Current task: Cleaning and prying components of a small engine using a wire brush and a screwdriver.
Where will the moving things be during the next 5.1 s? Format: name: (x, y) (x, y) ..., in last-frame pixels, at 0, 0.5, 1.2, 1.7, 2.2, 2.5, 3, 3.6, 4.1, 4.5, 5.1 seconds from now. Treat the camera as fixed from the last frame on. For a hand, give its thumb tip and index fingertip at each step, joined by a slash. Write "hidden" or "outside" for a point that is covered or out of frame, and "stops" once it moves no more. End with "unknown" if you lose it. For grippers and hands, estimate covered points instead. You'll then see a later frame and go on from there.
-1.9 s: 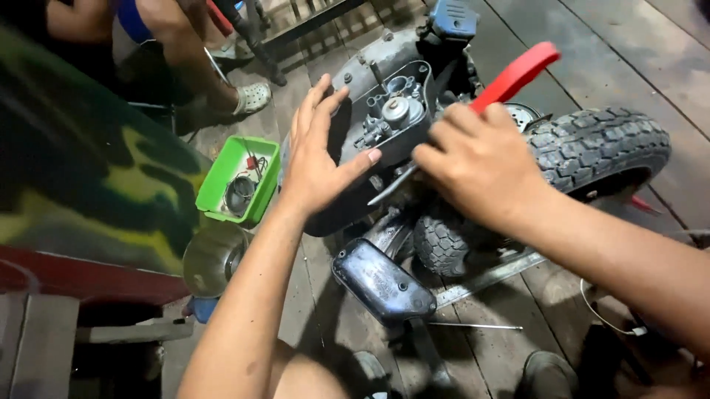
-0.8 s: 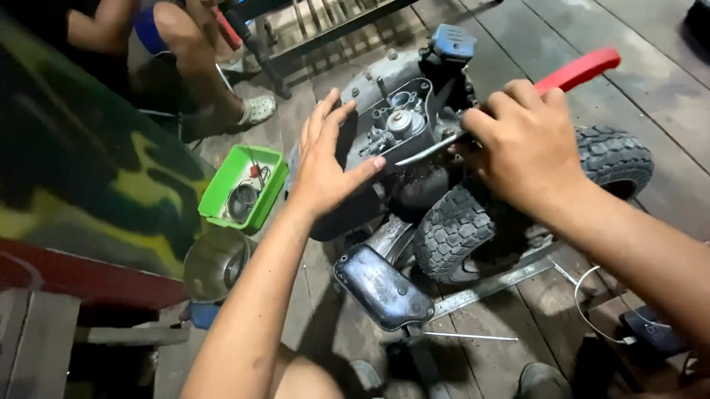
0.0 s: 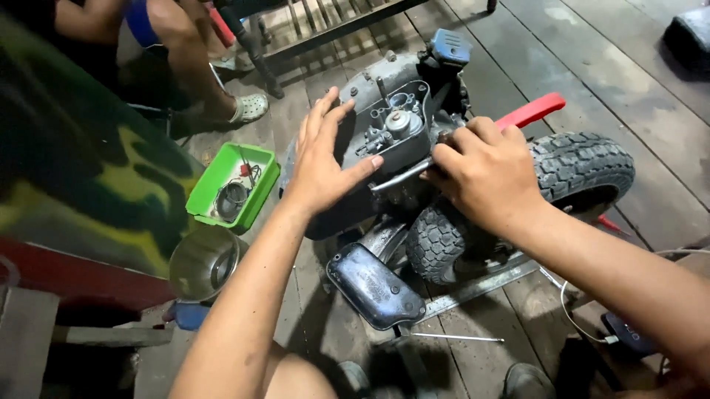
red-handled wire brush: (470, 141) (455, 142) (486, 120) (471, 136) (463, 135) (497, 100) (487, 111) (497, 115) (498, 121) (498, 124) (490, 125)
glossy black carburetor box cover: (375, 286) (375, 286) (375, 286) (375, 286) (375, 286) (375, 286) (375, 286) (387, 290) (380, 200) (375, 91) (383, 98)
left hand: (383, 162)/(352, 102) (381, 161)/(349, 103) (381, 159)/(350, 102) (383, 161)/(353, 103) (403, 181)/(371, 112) (409, 189)/(373, 109) (407, 190)/(373, 112) (357, 301)/(394, 258) (366, 260)/(363, 147) (375, 145)/(354, 64) (384, 148)/(367, 74)
right hand: (433, 167)/(443, 159) (414, 170)/(429, 168) (448, 152)/(458, 135) (437, 165)/(444, 152) (429, 161)/(445, 145) (459, 132)/(479, 107) (448, 138)/(470, 119) (456, 136)/(480, 117) (457, 142)/(482, 126) (460, 150)/(482, 132) (453, 148)/(475, 130)

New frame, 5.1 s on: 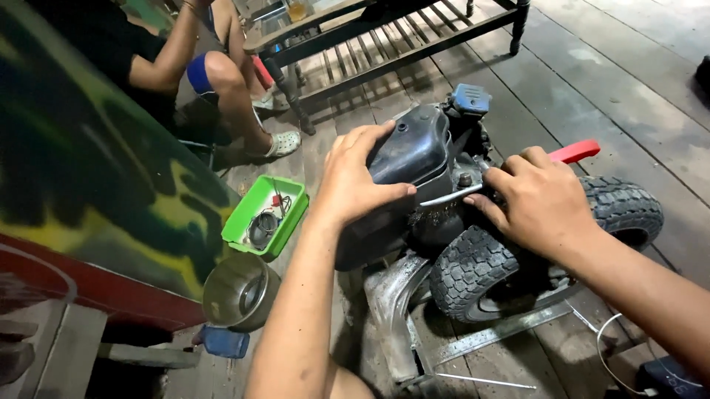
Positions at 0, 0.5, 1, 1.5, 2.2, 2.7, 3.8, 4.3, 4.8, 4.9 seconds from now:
red-handled wire brush: (511, 174) (504, 180) (502, 182) (503, 185) (499, 186) (483, 185) (490, 170) (457, 217) (440, 245) (454, 256)
glossy black carburetor box cover: (406, 149) (408, 146) (403, 157) (400, 154) (403, 161) (408, 166) (402, 162) stops
left hand: (407, 195)/(391, 127) (410, 190)/(394, 124) (399, 201)/(392, 134) (393, 195)/(386, 133) (399, 200)/(392, 141) (425, 201)/(413, 162) (365, 252)/(343, 249) (362, 271)/(329, 257) (360, 245)/(336, 241) (362, 247)/(344, 231)
right hand: (474, 195)/(496, 178) (472, 204)/(491, 185) (469, 206)/(488, 188) (469, 208)/(488, 189) (464, 209)/(483, 188) (459, 206)/(466, 192) (444, 180)/(472, 175) (434, 216)/(431, 207) (414, 237)/(409, 228) (430, 239)/(430, 237)

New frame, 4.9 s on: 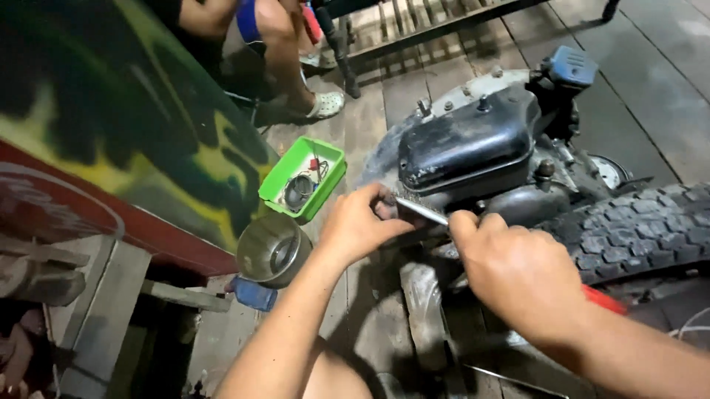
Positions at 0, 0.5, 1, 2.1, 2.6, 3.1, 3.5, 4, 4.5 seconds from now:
red-handled wire brush: (511, 255) (497, 251) (453, 231) (446, 211) (495, 233) (533, 219) (561, 233) (524, 248) (504, 249)
left hand: (405, 229)/(388, 210) (406, 234)/(400, 184) (417, 224)/(406, 179) (419, 221)/(401, 177) (413, 226)/(403, 180) (415, 222)/(406, 179) (421, 227)/(402, 181) (407, 213)/(407, 184) (383, 186)/(401, 184)
right hand: (486, 232)/(487, 230) (473, 228)/(478, 231) (446, 239)/(466, 242) (441, 220)/(464, 218) (472, 218)/(480, 217) (510, 210)/(504, 188) (535, 214)/(528, 204) (505, 229)/(498, 211) (479, 224)/(479, 211)

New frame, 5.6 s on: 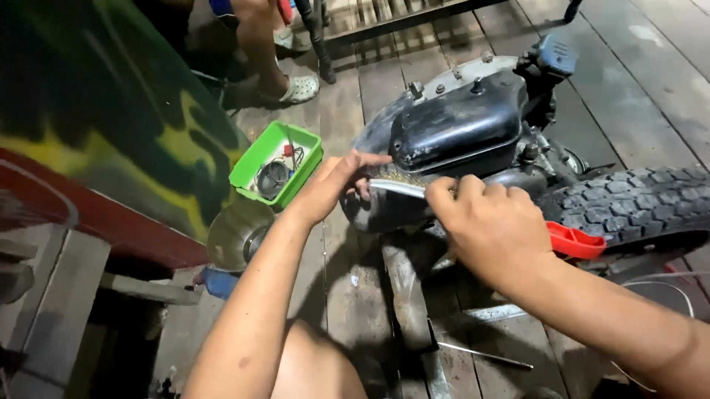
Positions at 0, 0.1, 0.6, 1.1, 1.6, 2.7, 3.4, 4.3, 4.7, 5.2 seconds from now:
red-handled wire brush: (488, 213) (510, 216) (532, 199) (537, 193) (554, 192) (563, 177) (548, 177) (554, 173) (537, 185) (560, 182)
left hand: (350, 151)/(386, 163) (347, 154)/(384, 161) (374, 161)/(384, 166) (371, 159)/(380, 166) (361, 154)/(381, 168) (396, 170)/(378, 176) stops
right hand: (464, 200)/(460, 180) (483, 203)/(476, 180) (500, 172)/(499, 171) (490, 176)/(500, 168) (509, 177)/(519, 170) (519, 163)/(530, 157) (498, 168)/(512, 165) (501, 171)/(521, 162) (486, 178)/(506, 174) (502, 184)/(524, 170)

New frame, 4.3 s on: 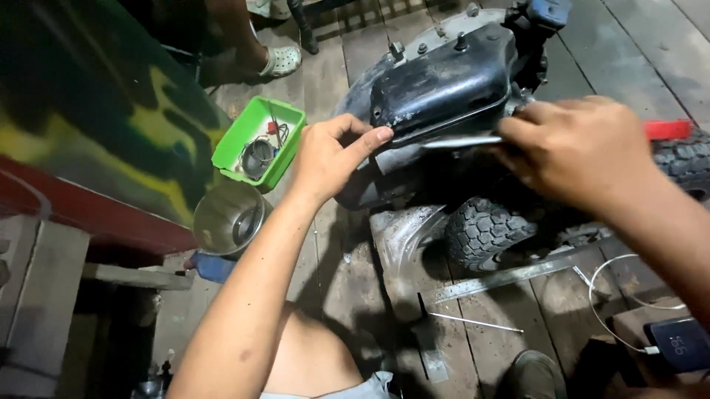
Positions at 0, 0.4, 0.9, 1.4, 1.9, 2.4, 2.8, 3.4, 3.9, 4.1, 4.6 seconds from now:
red-handled wire brush: (557, 136) (539, 150) (563, 146) (569, 145) (561, 140) (561, 147) (567, 145) (571, 140) (562, 131) (566, 135) (563, 148)
right hand: (500, 137)/(521, 126) (485, 145)/(506, 140) (501, 150)/(524, 134) (515, 148)/(540, 138) (510, 139)/(536, 132) (508, 150)/(533, 139) (514, 151)/(538, 134) (511, 147)/(546, 143) (501, 140)/(539, 128) (516, 146)/(558, 136) (513, 153)/(543, 143)

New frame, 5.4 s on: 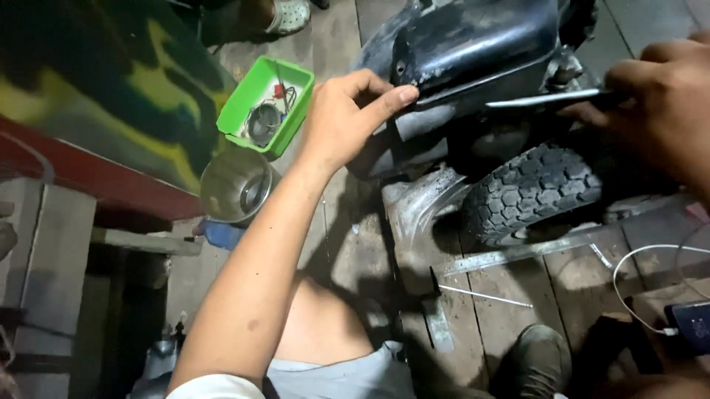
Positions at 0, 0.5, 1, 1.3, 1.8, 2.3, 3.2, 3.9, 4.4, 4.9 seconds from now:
red-handled wire brush: (616, 93) (614, 112) (605, 93) (601, 92) (624, 83) (628, 82) (638, 75) (662, 70) (649, 84) (650, 85)
right hand: (585, 97)/(621, 91) (544, 114)/(590, 101) (575, 98)/(585, 79) (555, 95)/(553, 78) (565, 82)/(565, 71) (544, 101)/(579, 75) (576, 52)/(589, 64) (600, 55)/(609, 64) (558, 81)/(588, 67) (559, 102)/(599, 77)

